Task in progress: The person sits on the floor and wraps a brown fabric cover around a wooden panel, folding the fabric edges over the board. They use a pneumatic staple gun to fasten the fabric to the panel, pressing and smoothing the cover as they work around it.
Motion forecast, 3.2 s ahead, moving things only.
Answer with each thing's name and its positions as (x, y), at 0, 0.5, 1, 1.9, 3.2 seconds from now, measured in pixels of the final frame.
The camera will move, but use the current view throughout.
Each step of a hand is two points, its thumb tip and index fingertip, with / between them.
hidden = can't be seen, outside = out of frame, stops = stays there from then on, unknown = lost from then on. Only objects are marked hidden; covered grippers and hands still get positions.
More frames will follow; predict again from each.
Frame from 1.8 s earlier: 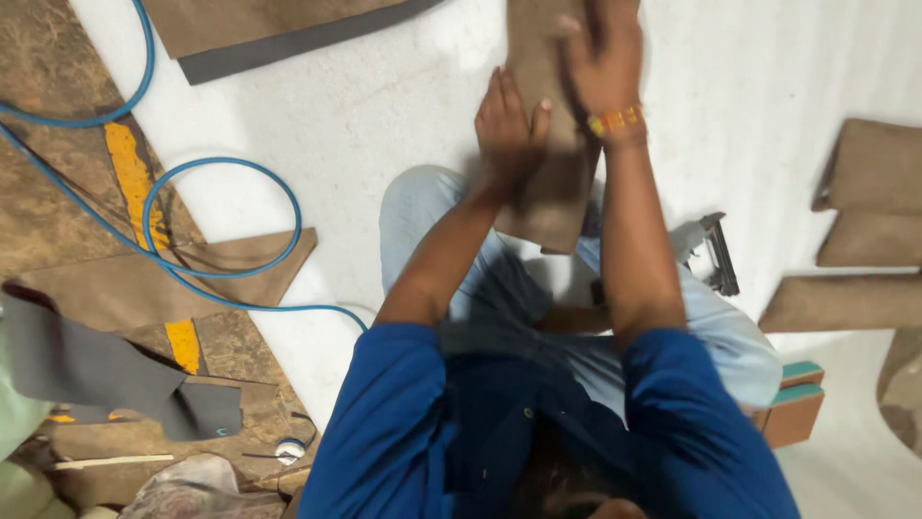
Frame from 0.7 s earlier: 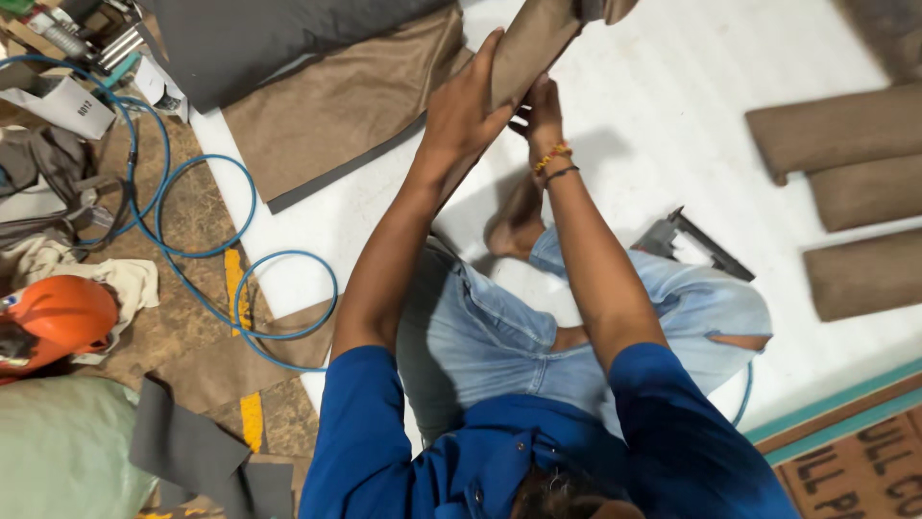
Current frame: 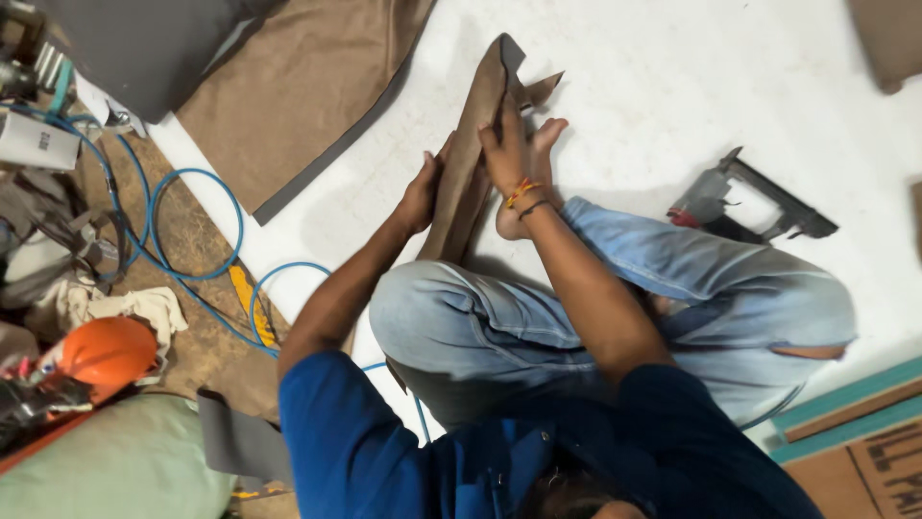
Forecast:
wooden panel with brown fabric cover: (473, 156) (456, 172) (493, 165) (501, 134) (519, 147)
left hand: (432, 149)/(461, 138) (447, 88)/(482, 87) (473, 68)/(485, 51) outside outside

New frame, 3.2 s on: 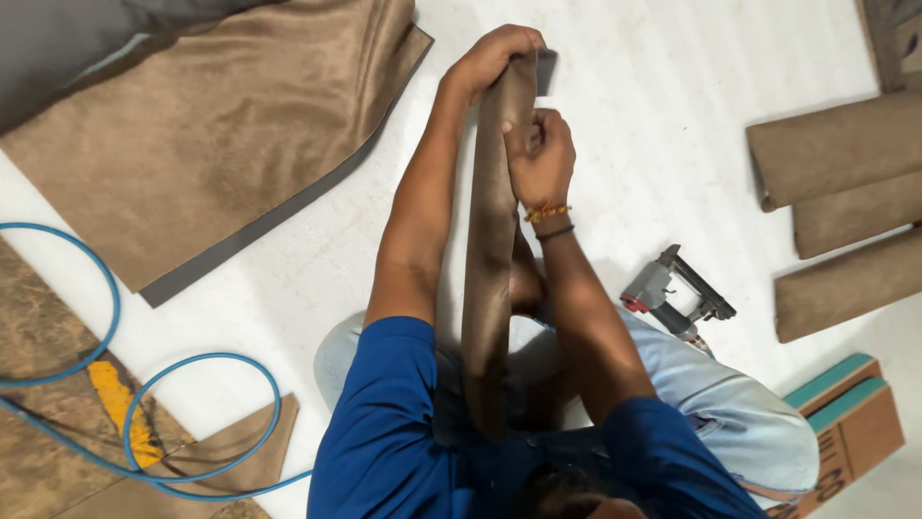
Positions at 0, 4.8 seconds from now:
left hand: (539, 36)/(546, 46) (446, 113)/(452, 70)
right hand: (507, 119)/(531, 112) (473, 125)/(484, 131)

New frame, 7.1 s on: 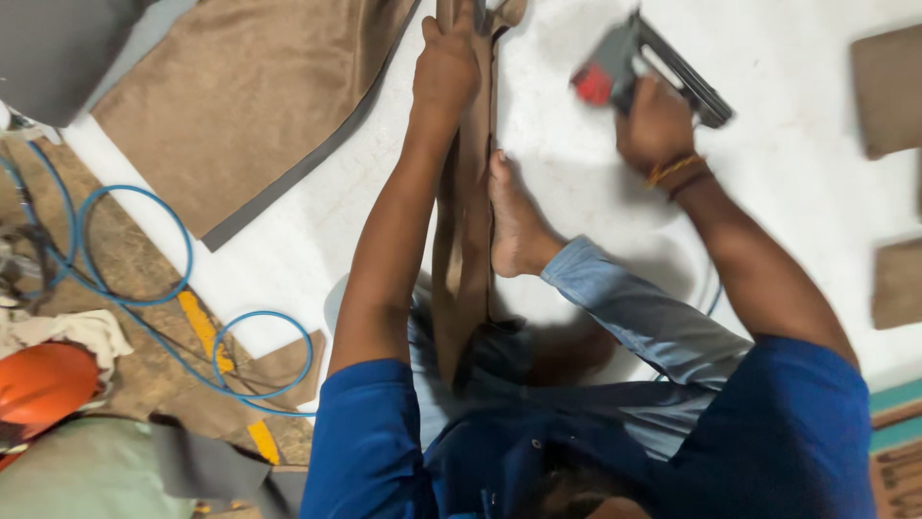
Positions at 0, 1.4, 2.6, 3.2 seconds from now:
wooden panel with brown fabric cover: (465, 187) (470, 154) stops
pneumatic staple gun with blue hose: (645, 75) (719, 236) (899, 235) (587, 283)
brass-handled scissors: hidden hidden (675, 404) (637, 396)
left hand: (457, 54)/outside (611, 315)/(631, 266) (732, 232)/(710, 225) (652, 216)/(583, 242)
right hand: (619, 114)/(641, 86) (839, 199)/(743, 184) (723, 400)/(742, 396) (607, 444)/(626, 434)

